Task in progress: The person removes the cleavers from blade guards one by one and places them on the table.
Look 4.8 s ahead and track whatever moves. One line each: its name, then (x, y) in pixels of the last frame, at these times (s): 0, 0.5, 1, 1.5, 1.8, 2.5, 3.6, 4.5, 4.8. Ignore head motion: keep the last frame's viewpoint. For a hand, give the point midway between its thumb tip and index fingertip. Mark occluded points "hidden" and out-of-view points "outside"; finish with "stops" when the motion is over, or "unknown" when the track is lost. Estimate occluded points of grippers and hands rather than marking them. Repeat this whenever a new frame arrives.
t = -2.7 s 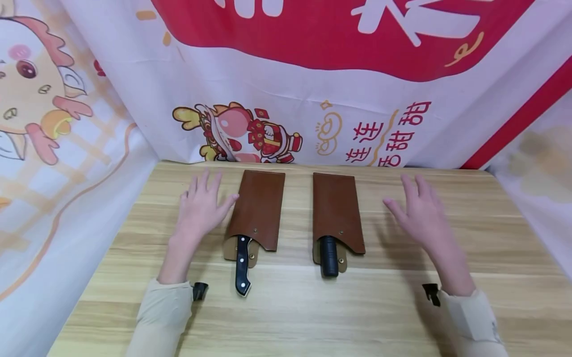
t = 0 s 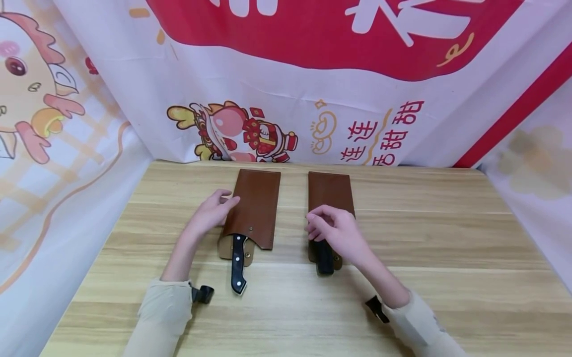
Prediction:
brown leather blade guard: (253, 209) (253, 209) (257, 211) (257, 211) (259, 211) (264, 213) (264, 207) (254, 182) (249, 179)
silver cleaver with riveted black handle: (238, 257) (238, 257) (249, 260) (249, 260) (255, 262) (265, 266) (268, 260) (274, 233) (278, 227)
left hand: (231, 195) (232, 196) (235, 198) (234, 198) (234, 198) (236, 201) (246, 209) (237, 189) (235, 183)
right hand: (302, 218) (285, 232) (276, 237) (266, 243) (263, 245) (263, 252) (263, 255) (272, 233) (276, 226)

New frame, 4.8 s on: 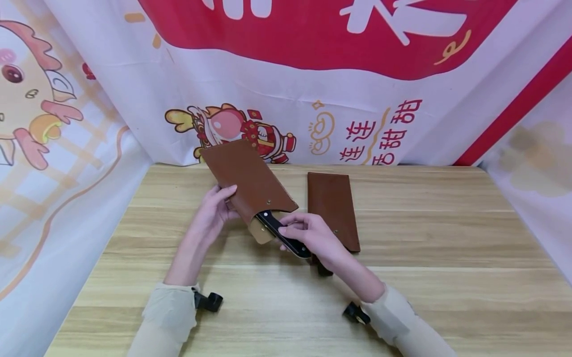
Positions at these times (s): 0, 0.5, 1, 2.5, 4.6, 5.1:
brown leather blade guard: (248, 181) (242, 186) (244, 186) (207, 178) hidden hidden
silver cleaver with riveted black handle: (276, 229) (275, 234) (276, 233) (253, 220) (267, 217) (284, 192)
left hand: (233, 185) (235, 185) (237, 187) (197, 174) unknown
right hand: (274, 228) (273, 233) (275, 231) (272, 239) (305, 246) (310, 232)

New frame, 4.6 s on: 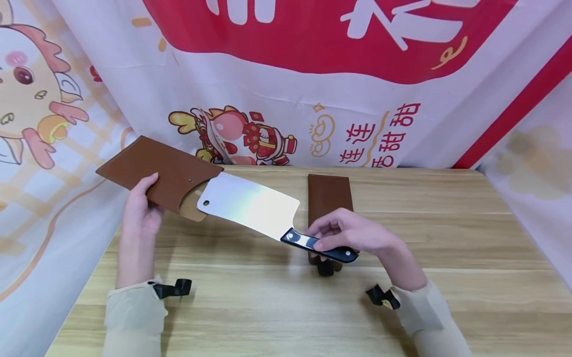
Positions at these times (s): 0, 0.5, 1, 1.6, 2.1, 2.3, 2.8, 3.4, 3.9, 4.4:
brown leather blade guard: hidden hidden (177, 178) (199, 179) (206, 181) (207, 182) (209, 188) (215, 195) (221, 197) (225, 202)
silver cleaver with riveted black handle: (268, 216) (285, 192) (293, 185) (295, 184) (289, 190) (286, 194) (282, 200) (279, 208) (278, 212) (281, 215)
right hand: (305, 245) (311, 232) (309, 224) (296, 227) (287, 229) (285, 231) (282, 237) (277, 243) (275, 246) (279, 245)

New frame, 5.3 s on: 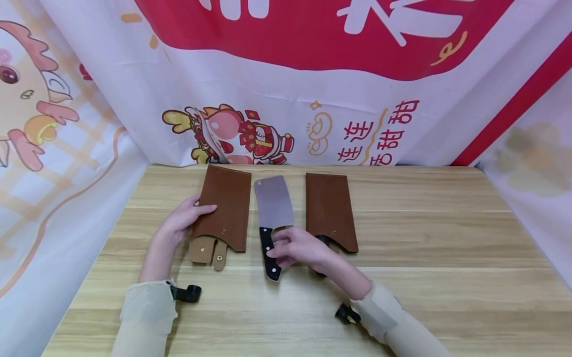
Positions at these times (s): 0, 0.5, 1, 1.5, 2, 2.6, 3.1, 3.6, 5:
left hand: (212, 200) (206, 205) (202, 208) (203, 199) (221, 194) (262, 192) (289, 196) (303, 199) (310, 210)
right hand: (265, 246) (260, 248) (258, 247) (276, 225) (298, 213) (318, 213) (328, 217) (328, 218) (324, 242)

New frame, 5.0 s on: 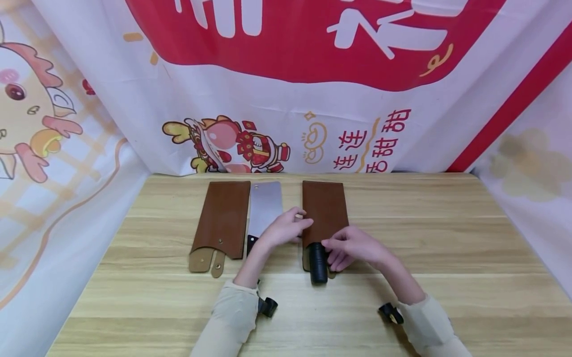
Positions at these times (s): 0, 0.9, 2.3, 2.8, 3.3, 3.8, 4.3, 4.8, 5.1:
brown leather blade guard: (325, 215) (325, 215) (303, 213) (298, 206) (283, 198) (276, 194) (279, 197) (295, 192) (294, 191)
black cleaver with round black handle: (317, 262) (317, 262) (314, 263) (311, 260) (303, 258) (298, 250) (301, 248) (314, 240) (314, 239)
left hand: (306, 216) (307, 224) (284, 194) (269, 183) (247, 179) (239, 179) (248, 177) (281, 185) (278, 179)
right hand: (319, 248) (315, 263) (312, 266) (307, 263) (305, 269) (298, 264) (296, 261) (307, 254) (305, 251)

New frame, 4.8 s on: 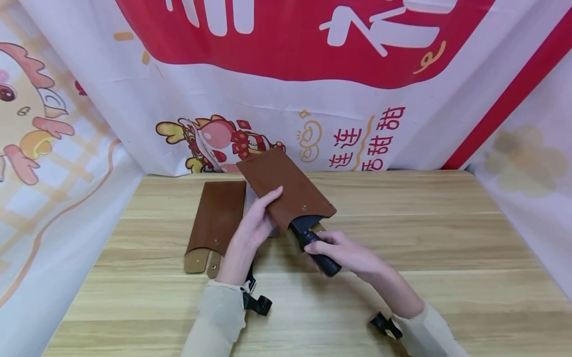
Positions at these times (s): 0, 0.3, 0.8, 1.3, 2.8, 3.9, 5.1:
brown leather blade guard: (287, 190) (286, 189) (272, 186) (253, 180) (264, 184) (249, 181) (236, 178)
black cleaver with round black handle: (308, 239) (308, 238) (302, 235) (291, 230) (300, 232) (296, 228) (289, 229)
left hand: (276, 184) (273, 178) (263, 180) (248, 176) (260, 180) (244, 176) (232, 173)
right hand: (302, 253) (300, 250) (296, 253) (292, 261) (300, 253) (301, 256) (300, 263)

